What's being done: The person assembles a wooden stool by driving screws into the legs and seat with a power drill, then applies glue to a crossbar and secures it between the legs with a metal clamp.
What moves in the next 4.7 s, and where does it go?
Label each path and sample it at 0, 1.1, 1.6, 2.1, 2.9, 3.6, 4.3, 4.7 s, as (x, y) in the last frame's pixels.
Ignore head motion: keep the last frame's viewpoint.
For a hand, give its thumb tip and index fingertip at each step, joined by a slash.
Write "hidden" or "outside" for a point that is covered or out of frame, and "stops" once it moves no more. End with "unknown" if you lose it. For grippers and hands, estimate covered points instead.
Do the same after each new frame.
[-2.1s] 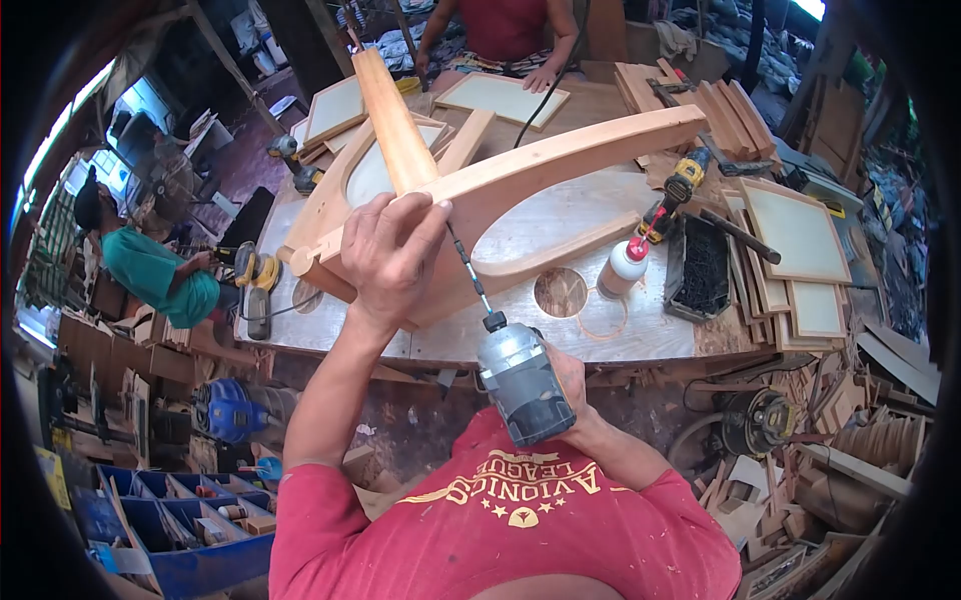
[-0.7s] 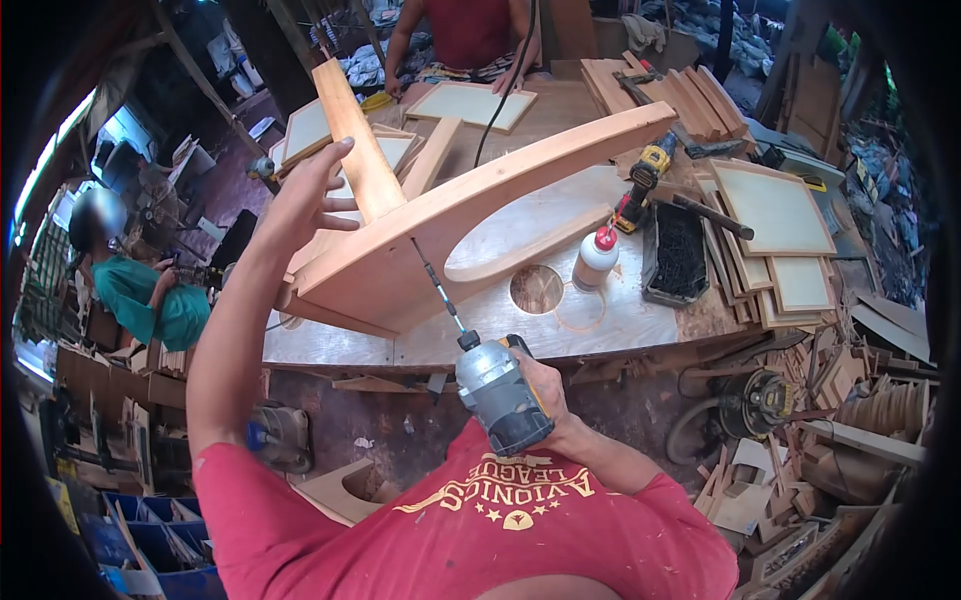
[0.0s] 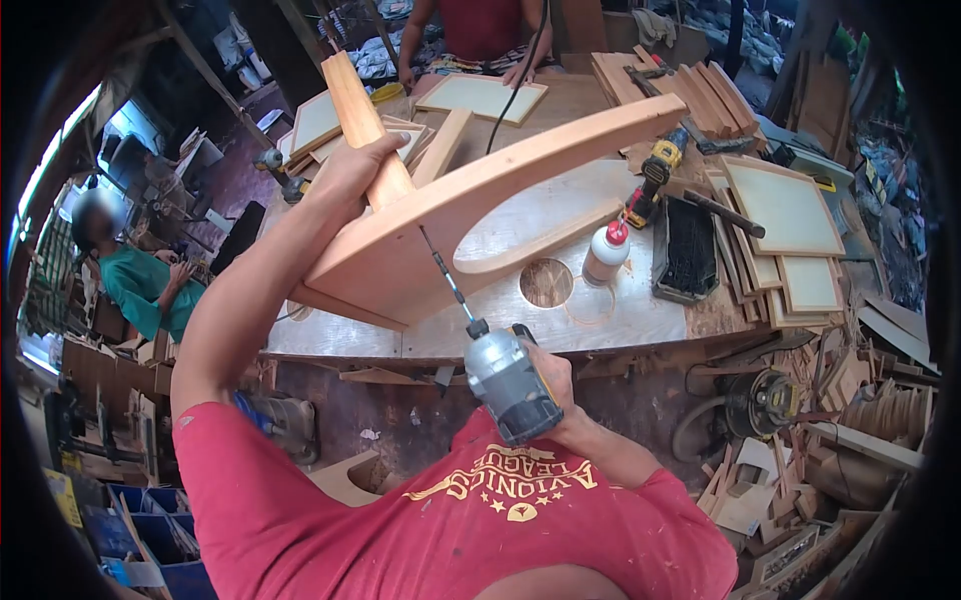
gray cordless impact driver: (510, 384) (509, 390) (511, 388) (522, 392) (517, 404) (513, 400) (506, 388) (505, 384)
U-shaped wooden panel with attached crossbar: (413, 232) (419, 236) (419, 241) (420, 245) (432, 253) stops
left hand: (406, 135)/(389, 149) (407, 141)/(391, 150) (411, 144)/(394, 159) (411, 146)/(396, 157) (412, 157)/(400, 167) (410, 155)/(399, 163) (409, 156)/(400, 171) (410, 158)/(396, 171)
right hand: (485, 402)/(490, 354) (483, 396)/(493, 344) (482, 395)/(490, 340) (494, 392)/(502, 336) (493, 404)/(502, 349) (491, 392)/(495, 344) (485, 383)/(490, 331) (491, 370)/(488, 329)

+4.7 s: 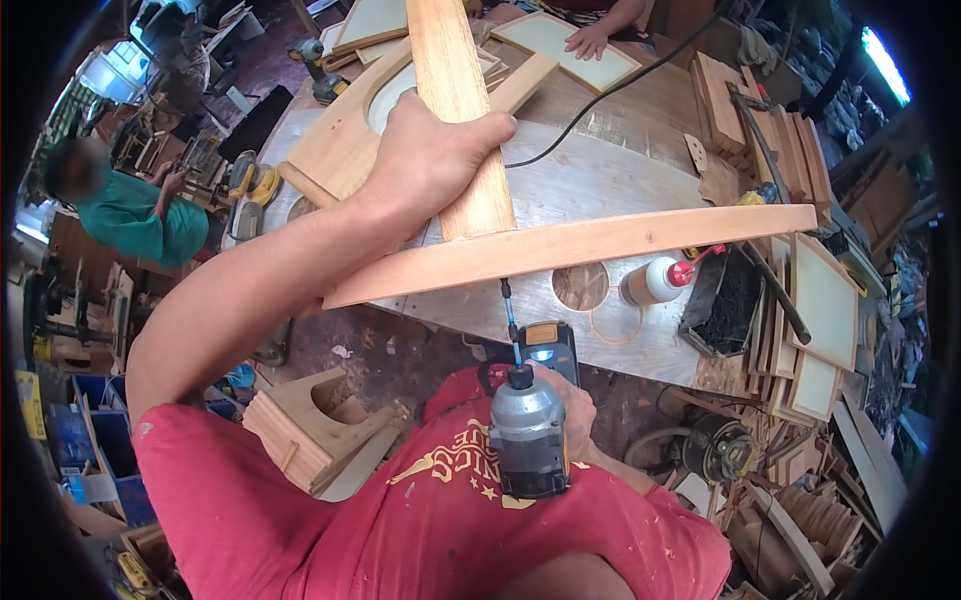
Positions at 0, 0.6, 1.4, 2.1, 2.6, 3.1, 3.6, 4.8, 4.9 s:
gray cordless impact driver: (529, 429) (530, 426) (531, 425) (532, 417) (581, 442) (689, 420) (712, 404) (770, 358) (773, 360)
U-shaped wooden panel with attached crossbar: (495, 255) (496, 261) (497, 261) (493, 244) (477, 223) (486, 227) (481, 257) (521, 228) (534, 260)
left hand: (507, 125)/(476, 129) (510, 133)/(468, 129) (509, 132)/(481, 136) (515, 115)/(485, 122) (506, 85)/(467, 94) (504, 176)/(481, 91) (503, 137)/(457, 107) (471, 104)/(447, 123) (506, 123)/(457, 121)
right hand: (516, 405)/(528, 363) (509, 409)/(530, 361) (505, 412)/(531, 360) (505, 403)/(537, 345) (557, 413)/(578, 381) (655, 404)/(685, 388) (693, 388)/(714, 372) (748, 347)/(762, 347) (755, 346)/(768, 346)

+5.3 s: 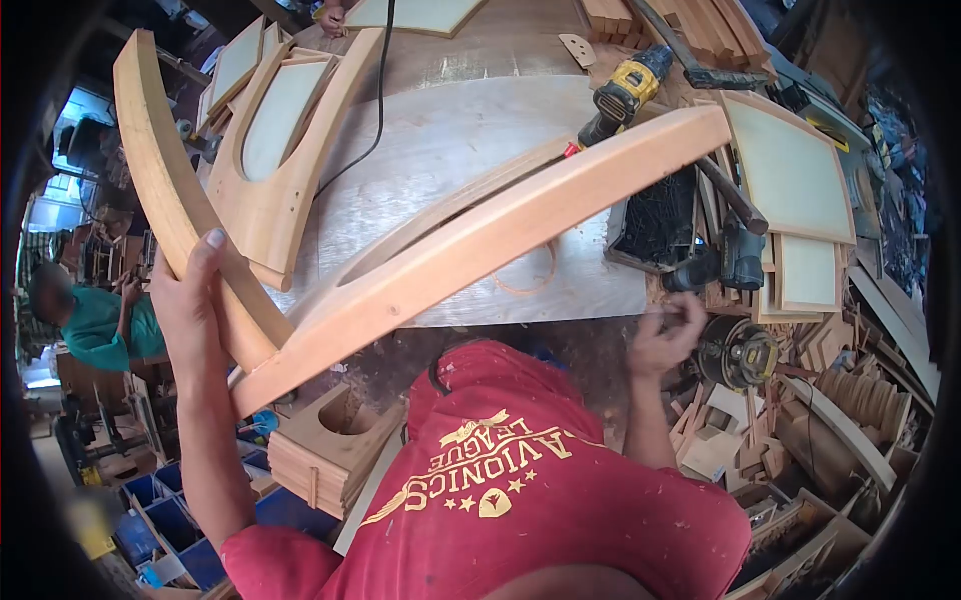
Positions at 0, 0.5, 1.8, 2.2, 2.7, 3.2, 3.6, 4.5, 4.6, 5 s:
U-shaped wooden panel with attached crossbar: (353, 312) (351, 352) (354, 260) (352, 245) (349, 257) (348, 256) (345, 250) (353, 245) (346, 242) (346, 242)
white glue bottle with red cap: (541, 215) (543, 219) (647, 434) (753, 347) (744, 299) (740, 299) (739, 301) (575, 231) (558, 202) (575, 188)
left hand: (214, 230)/(204, 223) (268, 351)/(216, 320) (394, 362)/(353, 332) (385, 349)/(349, 330) (396, 341)/(355, 340) (385, 348)/(338, 340) (356, 331)/(313, 328) (352, 345)/(319, 329) (347, 379)/(320, 364) (326, 445)/(339, 447)
right hand: (647, 306)/(685, 292) (519, 241)/(557, 199) (630, 430)/(667, 432) (734, 338)/(771, 349) (723, 297)/(765, 300) (712, 303)/(753, 308) (708, 298)/(745, 303) (539, 256)/(589, 219) (523, 229)/(572, 195) (543, 208)/(599, 193)

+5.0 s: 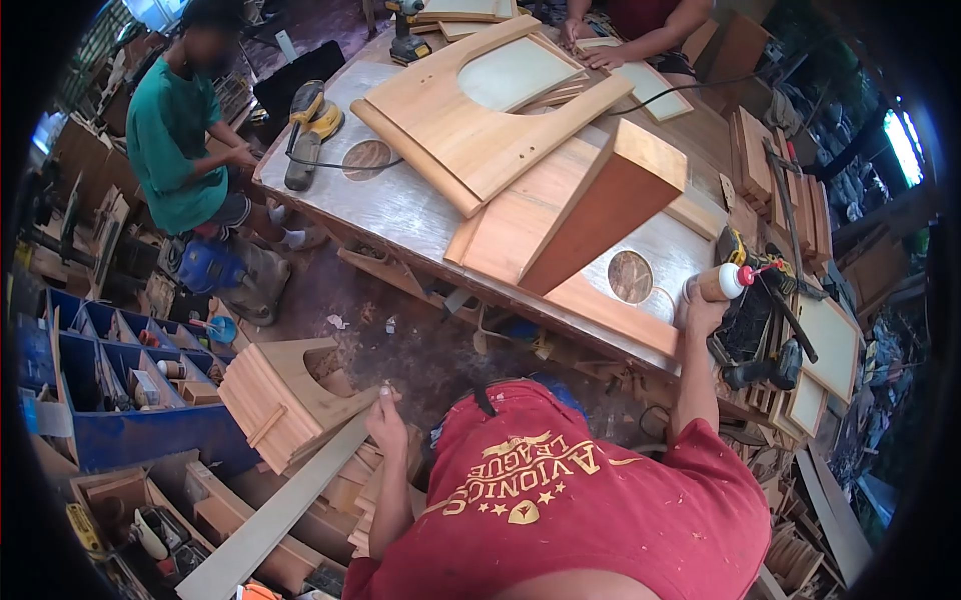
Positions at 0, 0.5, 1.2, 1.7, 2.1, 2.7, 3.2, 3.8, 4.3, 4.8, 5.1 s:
U-shaped wooden panel with drilled holes: (451, 132) (451, 132) (449, 133) (448, 84) outside (577, 28) (622, 52) (616, 53) (652, 61) (668, 35) (344, 88)
left hand: (387, 392)/(396, 400) (423, 236)/(409, 232) (467, 163)/(457, 171) (430, 139)/(442, 136) (321, 90)/(366, 72) outside/(474, 17) (481, 7)/(512, 24) (472, 9)/(502, 31) (664, 314)/(790, 185) (762, 185)/(807, 102) (491, 126)/outside
right hand: (694, 285)/(725, 295) (639, 247)/(662, 225) (568, 118)/(558, 104) (582, 47)/(569, 31) outside (819, 270)/(834, 172) (802, 250)/(790, 181) (793, 253)/(773, 163) (785, 249)/(775, 181) (820, 217)/(817, 202) unknown

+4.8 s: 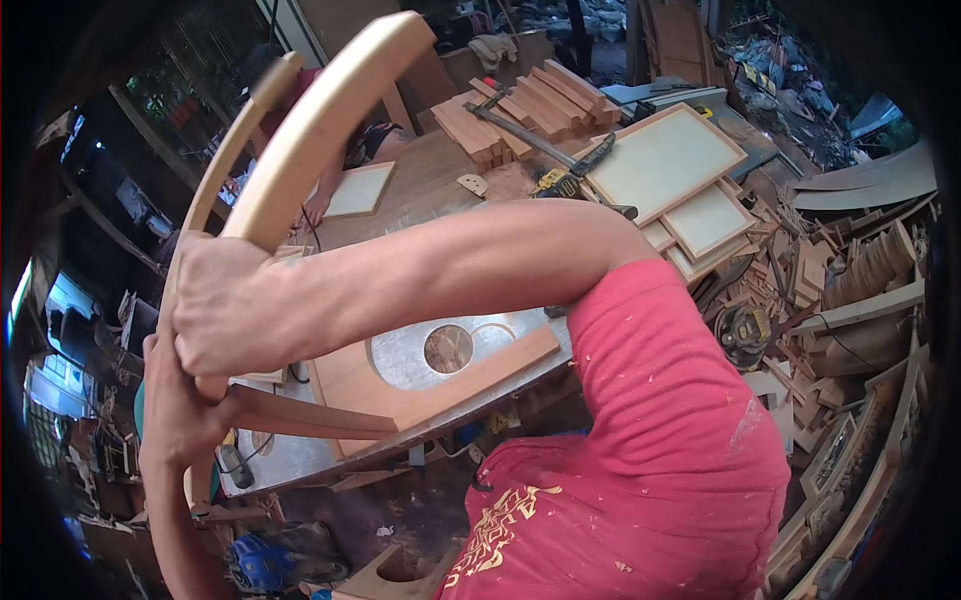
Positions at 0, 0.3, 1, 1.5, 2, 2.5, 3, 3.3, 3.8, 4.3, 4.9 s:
U-shaped wooden panel with drilled holes: (198, 307) (165, 485) (316, 586) (374, 563) (389, 562) (411, 568) (421, 553) (430, 562) (432, 596) outside (453, 585)
metal bar clamp: (533, 138) (533, 138) (533, 138) (509, 126) (451, 128) (432, 173) (436, 193) stops
curved wooden crossbar: hidden hidden hidden hidden hidden hidden (483, 109) (490, 116) (446, 80) (329, 212) (286, 265)
left hand: (217, 391)/(191, 303) (160, 498)/(118, 455) (307, 593)/(270, 585) (331, 544)/(299, 548) (342, 553)/(312, 558) (349, 564)/(324, 576) (360, 565)/(336, 576) (378, 595)/outside outside outside outside
right hand: (235, 355)/(239, 337) (124, 448)/(110, 434) (436, 95)/(432, 84) (529, 143)/(532, 138) (448, 124)/(452, 122) (428, 173)/(432, 170) (492, 127)/(498, 108) (502, 140)/(511, 126) (430, 82)/(430, 84) (320, 249)/(322, 217) (305, 303)/(304, 286)

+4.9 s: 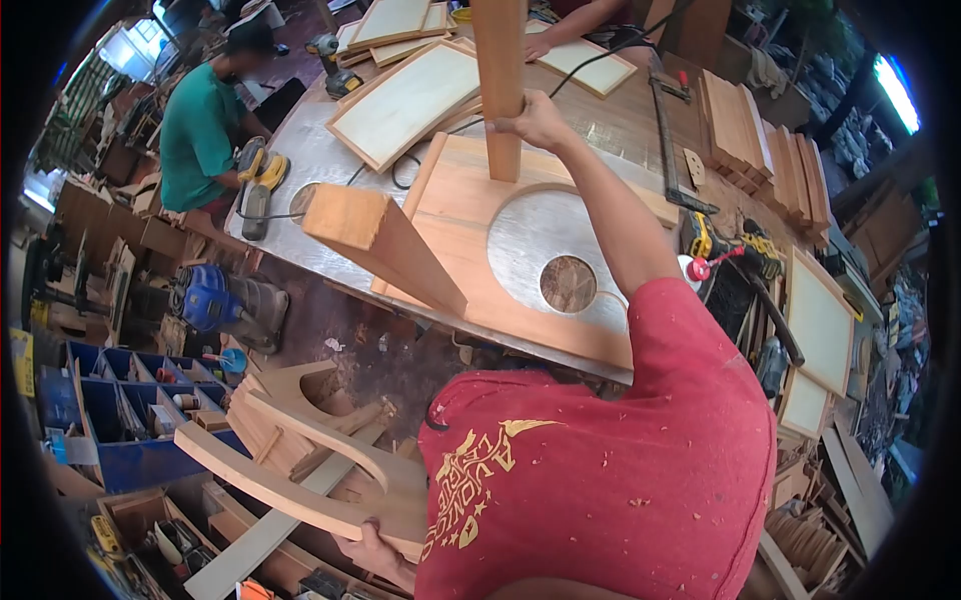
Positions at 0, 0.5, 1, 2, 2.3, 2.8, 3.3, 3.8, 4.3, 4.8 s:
U-shaped wooden panel with drilled holes: (393, 502) (406, 497) (409, 496) (415, 498) (420, 503) (413, 494) (413, 492) (410, 492) (418, 497) (424, 489)
curved wooden crossbar: (500, 75) (506, 89) (505, 84) (498, 87) (477, 77) (493, 90) (487, 100) (501, 84) (507, 87) (495, 94)
left hand: (372, 525)/(340, 507) (386, 509)/(356, 493) (390, 505)/(361, 491) (398, 505)/(375, 491) (403, 503)/(372, 488) (400, 501)/(377, 484) (403, 500)/(377, 481) (401, 500)/(376, 485) (407, 499)/(369, 485) (414, 494)/(385, 478)
right hand: (490, 128)/(499, 109) (510, 156)/(515, 145) (504, 142)/(511, 129) (491, 141)/(501, 110) (496, 156)/(499, 125) (524, 34)/(520, 22) (486, 48)/(467, 33) (507, 75)/(539, 41) (502, 168)/(509, 154) (495, 169)/(505, 155)

